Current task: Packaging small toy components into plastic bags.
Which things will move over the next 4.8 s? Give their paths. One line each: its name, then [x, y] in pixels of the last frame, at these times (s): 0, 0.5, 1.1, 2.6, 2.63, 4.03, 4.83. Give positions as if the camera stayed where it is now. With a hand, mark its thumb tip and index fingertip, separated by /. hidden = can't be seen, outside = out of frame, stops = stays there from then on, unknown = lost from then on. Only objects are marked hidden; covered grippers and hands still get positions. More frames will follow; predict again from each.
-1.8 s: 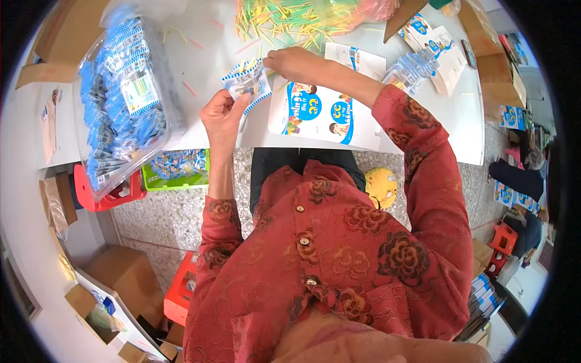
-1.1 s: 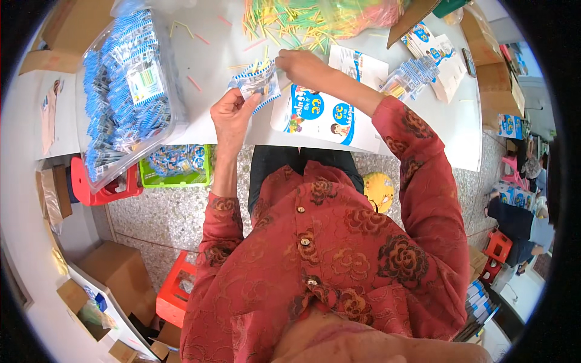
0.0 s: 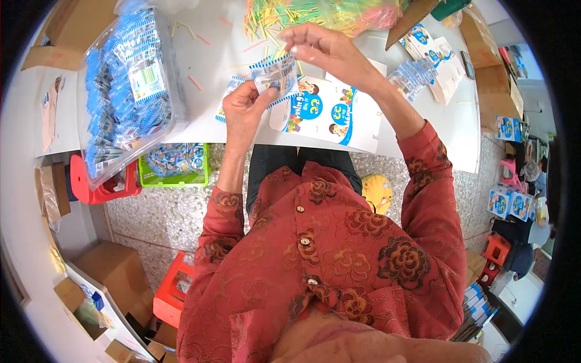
small clear bag with blue striped edges: [276, 78] [282, 78] [284, 75] [261, 103] [262, 104] [276, 107] [277, 106]
bunch of thin yellow and green sticks: [277, 65] [283, 87] [281, 88] [262, 110] [263, 111] hidden hidden
bunch of thin yellow sticks: hidden hidden hidden [284, 60] [283, 59] [300, 75] [295, 80]
left hand: [273, 92]/[273, 83] [256, 82]/[255, 80] [279, 94]/[279, 88] [263, 116]/[260, 106] [264, 116]/[261, 106] [273, 115]/[266, 116] [277, 113]/[272, 112]
right hand: [293, 52]/[283, 42] [297, 61]/[294, 58] [288, 79]/[283, 73] [294, 55]/[291, 53] [292, 56]/[287, 53] [300, 82]/[292, 74] [297, 88]/[291, 82]

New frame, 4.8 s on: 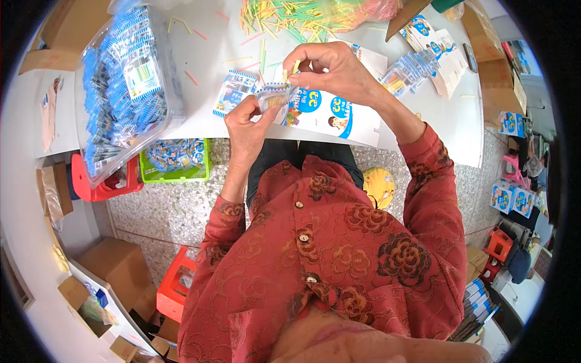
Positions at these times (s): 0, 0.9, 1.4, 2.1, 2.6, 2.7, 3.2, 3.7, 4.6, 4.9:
small clear bag with blue striped edges: [274, 100] [311, 104] [325, 111] [351, 123] [344, 116] [339, 109] [347, 117] [392, 83] [388, 79] [388, 79]
small clear bag with blue striped edges: [235, 93] [235, 93] [235, 93] [235, 93] [235, 93] [235, 93] [235, 93] [234, 90] [244, 90] [255, 97]
bunch of thin yellow sticks: [291, 73] [326, 72] [341, 85] [331, 115] [326, 113] [322, 109] [323, 118] hidden hidden hidden
left hand: [275, 107]/[270, 106] [300, 116]/[299, 106] [308, 116]/[308, 107] [319, 120]/[317, 115] [320, 120]/[319, 110] [321, 120]/[320, 108] [321, 124]/[321, 114] [237, 97]/[231, 88] [232, 90]/[227, 90] [246, 99]/[243, 99]
right hand: [294, 80]/[287, 75] [325, 80]/[320, 74] [338, 96]/[337, 93] [340, 90]/[329, 80] [340, 83]/[331, 77] [342, 81]/[332, 74] [341, 114]/[338, 102] [397, 75]/[404, 69] [278, 81]/[275, 64] [259, 86]/[263, 83]

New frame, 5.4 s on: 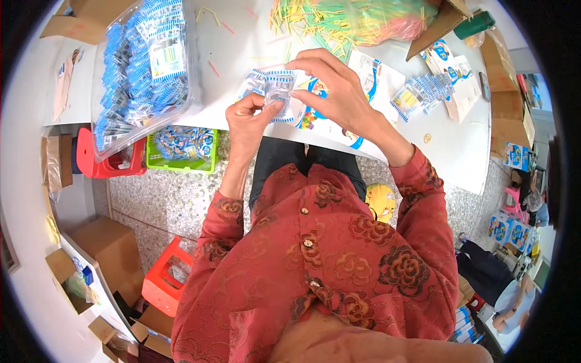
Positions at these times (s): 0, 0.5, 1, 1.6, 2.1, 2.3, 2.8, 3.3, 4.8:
small clear bag with blue striped edges: [280, 94] [282, 98] [274, 98] [282, 96] [286, 100] [288, 100] [284, 94] [295, 95] [248, 102]
bunch of thin green and yellow sticks: hidden hidden hidden hidden hidden [303, 16] [319, 53] [318, 51] [247, 104]
left hand: [280, 105]/[273, 109] [280, 108]/[276, 112] [275, 109]/[268, 113] [281, 109]/[276, 112] [282, 112]/[276, 115] [284, 112]/[278, 115] [283, 107]/[279, 107] [291, 105]/[286, 104] [251, 110]/[248, 105]
right hand: [297, 92]/[293, 71] [308, 69]/[305, 63] [321, 19]/[308, 15] [311, 19]/[304, 17] [309, 19]/[303, 17] [309, 18]/[302, 15] [311, 57]/[311, 53] [309, 61]/[303, 57] [278, 69]/[266, 51]

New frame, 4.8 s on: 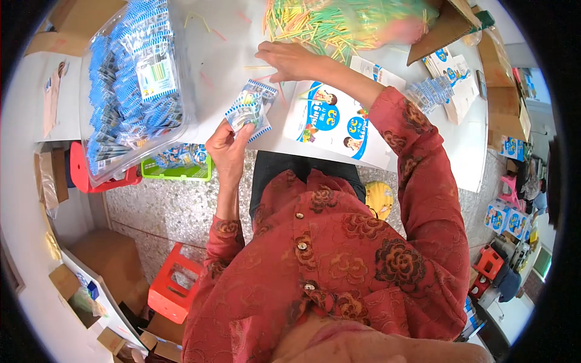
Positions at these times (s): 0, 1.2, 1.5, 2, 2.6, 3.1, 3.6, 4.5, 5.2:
small clear bag with blue striped edges: [247, 118] [268, 112] [271, 110] [282, 108] [294, 108] [296, 95] [302, 97] [295, 97] [142, 69]
bunch of thin green and yellow sticks: [245, 118] [267, 114] [270, 112] [281, 110] hidden hidden hidden hidden hidden
bunch of thin multicolored sticks: hidden [282, 85] [286, 77] [316, 48] [309, 76] [307, 78] [309, 104] hidden hidden
left hand: [250, 125]/[246, 119] [269, 122]/[266, 118] [271, 121]/[268, 119] [280, 119]/[277, 118] [292, 117]/[288, 116] [295, 104]/[292, 100] [298, 100]/[302, 93] [289, 109]/[283, 105] [144, 77]/[126, 74]
right hand: [274, 76]/[261, 57] [298, 77]/[293, 73] [302, 76]/[296, 70] [313, 57]/[316, 58] [309, 87]/[307, 82] [310, 77]/[302, 68] [300, 71]/[286, 56] [312, 101]/[307, 88] [348, 110]/[343, 104]

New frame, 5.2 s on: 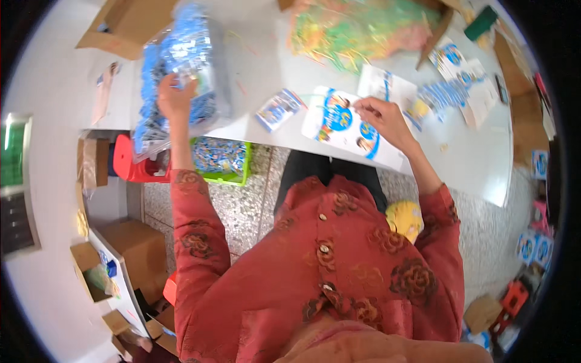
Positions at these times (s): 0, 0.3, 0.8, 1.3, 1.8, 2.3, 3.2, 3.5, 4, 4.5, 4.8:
small clear bag with blue striped edges: [279, 109] [279, 109] [282, 106] [280, 109] [283, 105] [283, 103] [297, 115] [297, 119] [294, 118] [297, 124] [297, 122]
left hand: [190, 80]/[175, 77] [262, 100]/[253, 84] [280, 117]/[267, 101] [278, 114]/[265, 101] [275, 108]/[269, 100] [269, 103]/[264, 102] [300, 115]/[298, 108] [302, 126]/[301, 117] [301, 123]/[295, 114] [303, 132]/[301, 120] [306, 127]/[300, 118]
right hand: [360, 113]/[357, 108] [364, 114]/[361, 109] [355, 115]/[352, 110] [342, 124]/[340, 118] [332, 124]/[328, 118] [307, 98]/[305, 89] [310, 104]/[314, 97] [310, 108]/[309, 102] [313, 118]/[315, 105] [317, 117]/[306, 110] [317, 117]/[307, 97]

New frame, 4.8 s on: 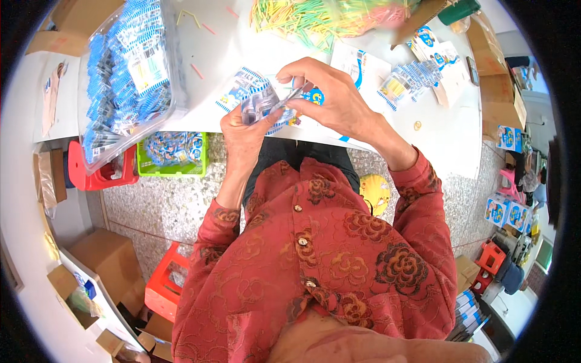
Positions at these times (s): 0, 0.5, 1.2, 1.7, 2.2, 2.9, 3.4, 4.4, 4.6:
left hand: [276, 112]/[268, 101] [285, 119]/[278, 102] [281, 112]/[281, 103] [281, 116]/[280, 106] [278, 118]/[275, 106] [270, 114]/[264, 101] stops
right hand: [292, 101]/[282, 78] [297, 103]/[297, 89] [296, 102]/[294, 89] [296, 108]/[285, 90] [298, 107]/[294, 99] [355, 27]/[342, 17] [344, 27]/[336, 21] [337, 27]/[331, 23] [337, 21]/[335, 16]

